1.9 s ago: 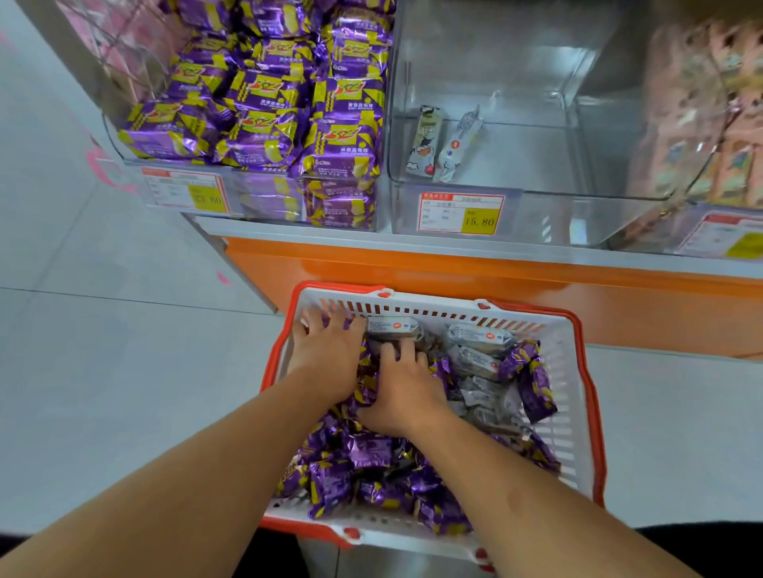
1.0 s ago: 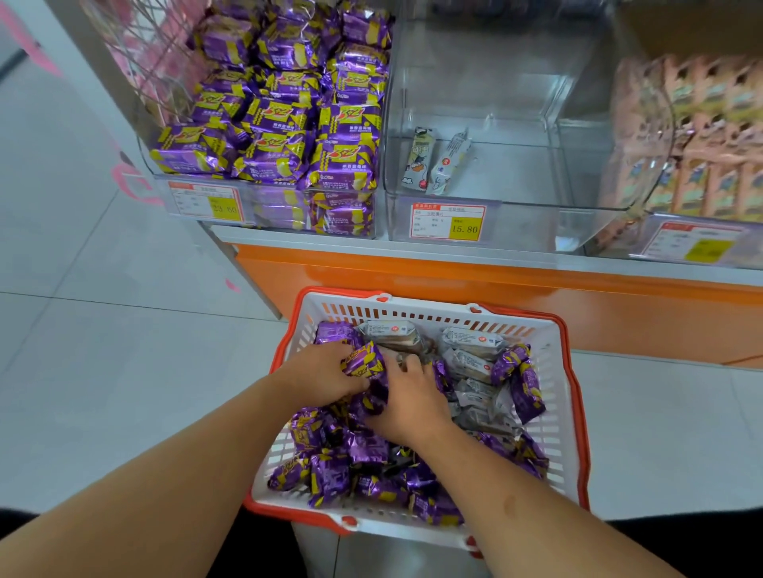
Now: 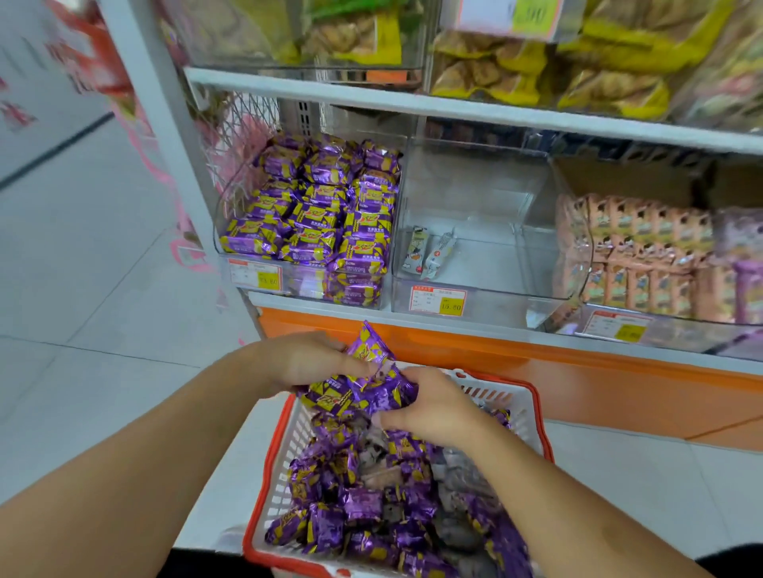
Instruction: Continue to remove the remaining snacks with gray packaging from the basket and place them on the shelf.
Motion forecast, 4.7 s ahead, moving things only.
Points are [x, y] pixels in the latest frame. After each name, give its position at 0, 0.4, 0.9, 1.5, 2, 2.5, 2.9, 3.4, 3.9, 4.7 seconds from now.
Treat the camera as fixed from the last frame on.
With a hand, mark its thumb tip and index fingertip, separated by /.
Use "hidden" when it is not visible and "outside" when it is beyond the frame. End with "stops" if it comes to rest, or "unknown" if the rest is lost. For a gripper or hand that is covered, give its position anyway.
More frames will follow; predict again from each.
bunch of purple snack packets: [361, 384] [342, 251] [297, 182] [333, 198] [335, 207] [325, 210] hidden hidden hidden hidden
purple and yellow snack packet: hidden hidden hidden [367, 196] [375, 179] [360, 181] [347, 156] [334, 166] [364, 159] [372, 163]
left hand: [386, 368]/[365, 369] [347, 218]/[328, 236] [284, 152]/[271, 174] [331, 217]/[286, 188] [352, 235]/[337, 174] [340, 218]/[335, 191] [334, 157]/[326, 151] [329, 140]/[327, 148] [349, 155]/[355, 150] [315, 173]/[334, 156]
right hand: [373, 422]/[380, 399] [362, 308]/[379, 283] [310, 215]/[322, 153] [347, 194]/[380, 189] [376, 182]/[383, 167] [351, 199]/[355, 169] [327, 174]/[347, 127] [339, 189]/[335, 143] [371, 164]/[377, 141] [391, 169]/[388, 154]

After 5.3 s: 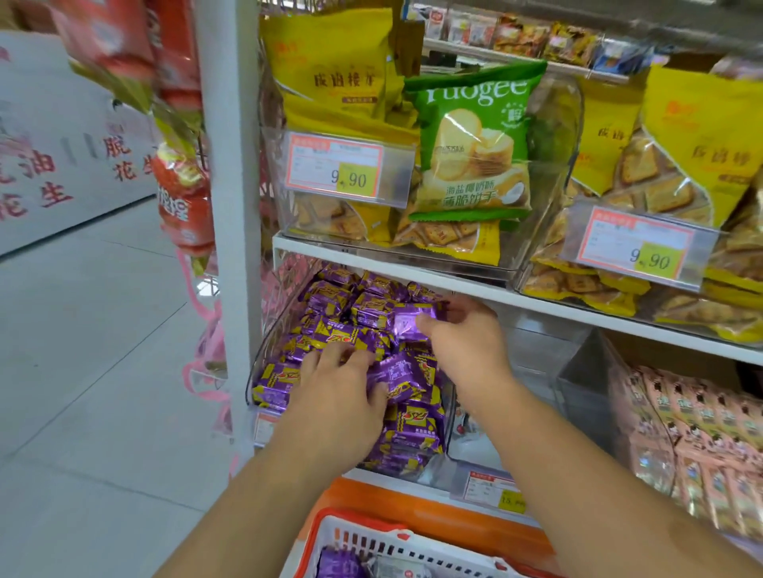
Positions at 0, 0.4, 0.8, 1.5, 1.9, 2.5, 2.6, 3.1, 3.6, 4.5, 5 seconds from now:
purple and yellow snack packet: [414, 322] [400, 333] [380, 332] [415, 338] [419, 342] [412, 343] hidden hidden hidden hidden hidden
purple and yellow snack packet: [346, 337] [346, 337] [346, 337] [346, 337] [346, 337] [348, 337] [348, 335] [341, 327] [376, 304] [369, 326] [378, 331]
left hand: [383, 380]/[373, 351] [377, 311]/[381, 333] [367, 345]/[354, 319] [401, 349]/[402, 328] [415, 349]/[405, 328] [333, 362]/[352, 319] [344, 358]/[347, 320] [339, 350]/[335, 308] [335, 327]/[335, 301] [368, 336]/[372, 308] [380, 336]/[375, 327]
right hand: [417, 316]/[427, 310] [412, 361]/[409, 328] [398, 369]/[401, 315] [436, 343]/[423, 322] [431, 352]/[421, 326] [430, 362]/[407, 333] [420, 357]/[401, 331] [358, 350]/[348, 313] [379, 302]/[389, 305] [419, 337]/[392, 314] [412, 335]/[402, 330]

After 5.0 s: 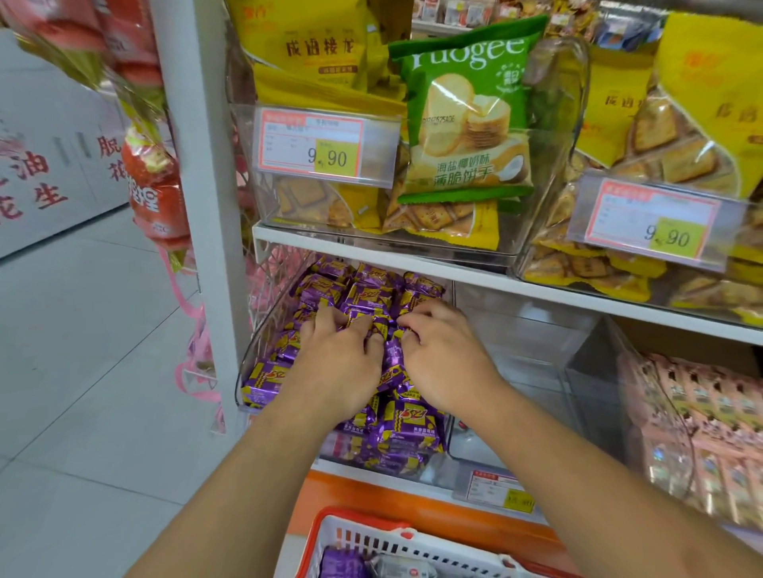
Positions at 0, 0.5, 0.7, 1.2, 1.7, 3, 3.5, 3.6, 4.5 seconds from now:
purple and yellow snack packet: [393, 364] [393, 364] [381, 371] [405, 326] [381, 335] [340, 323] [316, 303] [304, 302] [305, 313]
left hand: [375, 331]/[370, 321] [358, 332]/[364, 304] [342, 347]/[363, 326] [382, 342]/[378, 309] [352, 326]/[353, 329] [308, 353]/[315, 313] [326, 347]/[327, 311] [322, 351]/[318, 307] [318, 432]/[329, 360]
right hand: [409, 328]/[400, 323] [411, 342]/[397, 310] [381, 391]/[379, 341] [411, 299]/[413, 329] [387, 347]/[407, 301] [369, 332]/[356, 292] [334, 307]/[331, 272] [320, 302]/[314, 272] [427, 396]/[403, 364]

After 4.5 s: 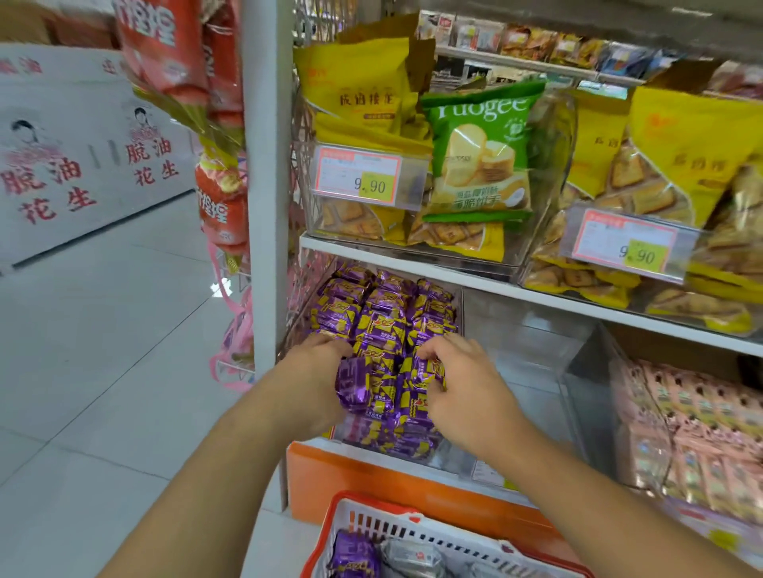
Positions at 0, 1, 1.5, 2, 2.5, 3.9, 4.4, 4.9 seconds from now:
purple and yellow snack packet: [352, 381] [409, 340] [367, 361] [337, 342] hidden hidden hidden hidden
left hand: [345, 413]/[353, 353] [398, 350]/[387, 342] [360, 338]/[355, 331] [325, 367]/[343, 356] [332, 375]/[352, 336] [355, 355]/[352, 352] [369, 375]/[369, 335] [370, 366]/[383, 347]
right hand: [439, 386]/[418, 359] [375, 373]/[423, 350] [372, 378]/[379, 346] [338, 352]/[342, 330] [432, 382]/[414, 349] [381, 370]/[380, 344] [379, 366]/[378, 341] [413, 382]/[402, 366]

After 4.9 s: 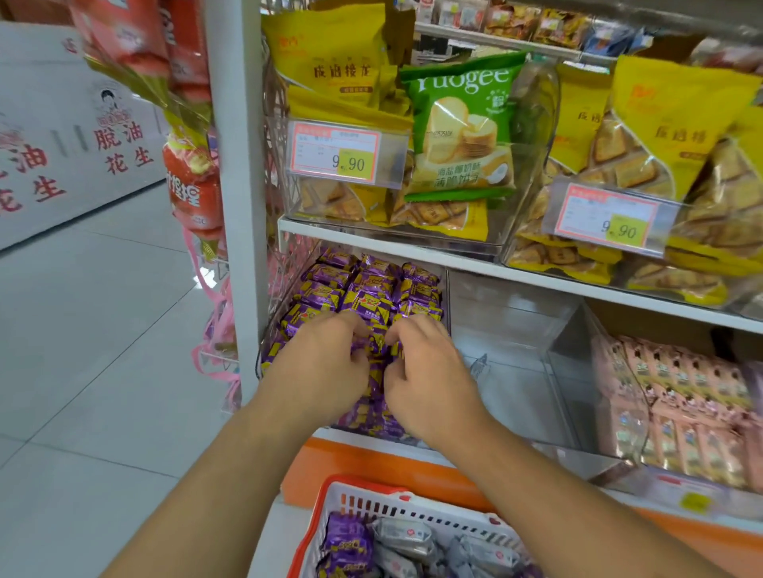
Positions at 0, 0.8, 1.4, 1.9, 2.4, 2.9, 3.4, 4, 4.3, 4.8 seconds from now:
handful of purple snack packets: hidden outside outside outside [448, 516] [381, 296] [359, 299] hidden hidden hidden
purple and yellow snack packet: hidden hidden hidden hidden hidden hidden [344, 314] [401, 335] [414, 352] [410, 349]
purple and yellow snack packet: hidden hidden hidden hidden hidden hidden [375, 285] [395, 290] stops
left hand: [355, 351]/[369, 332] outside outside outside [432, 514]/[397, 499] [345, 312]/[340, 272] [340, 316]/[346, 294] [396, 351]/[395, 305] [401, 364]/[407, 337] [387, 367]/[399, 346]
right hand: [400, 366]/[389, 351] outside outside outside [463, 523]/[458, 481] [397, 301]/[395, 270] [384, 310]/[380, 252] [407, 360]/[407, 313] [418, 367]/[422, 326] [423, 364]/[420, 346]

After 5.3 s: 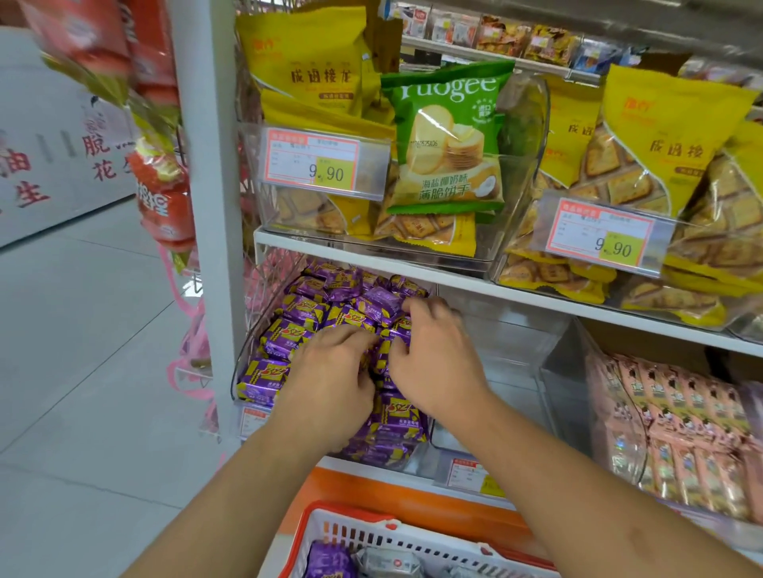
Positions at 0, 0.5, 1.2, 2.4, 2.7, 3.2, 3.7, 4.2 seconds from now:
purple and yellow snack packet: [379, 303] [386, 308] [375, 360] [401, 396] [390, 395] [396, 397] stops
purple and yellow snack packet: hidden hidden hidden [367, 299] [367, 299] [345, 290] [336, 361] [338, 385]
left hand: [358, 374]/[373, 337] [339, 350]/[354, 336] [354, 346]/[370, 336] [377, 408]/[386, 381] [348, 393]/[366, 368] [313, 364]/[327, 341] [317, 338]/[313, 337] [324, 399]/[316, 375]
right hand: [402, 340]/[405, 309] [389, 317]/[403, 302] [398, 383]/[390, 315] [407, 419]/[405, 385] [401, 385]/[403, 362] [333, 301]/[351, 270] [345, 391]/[316, 326] [337, 407]/[341, 377]

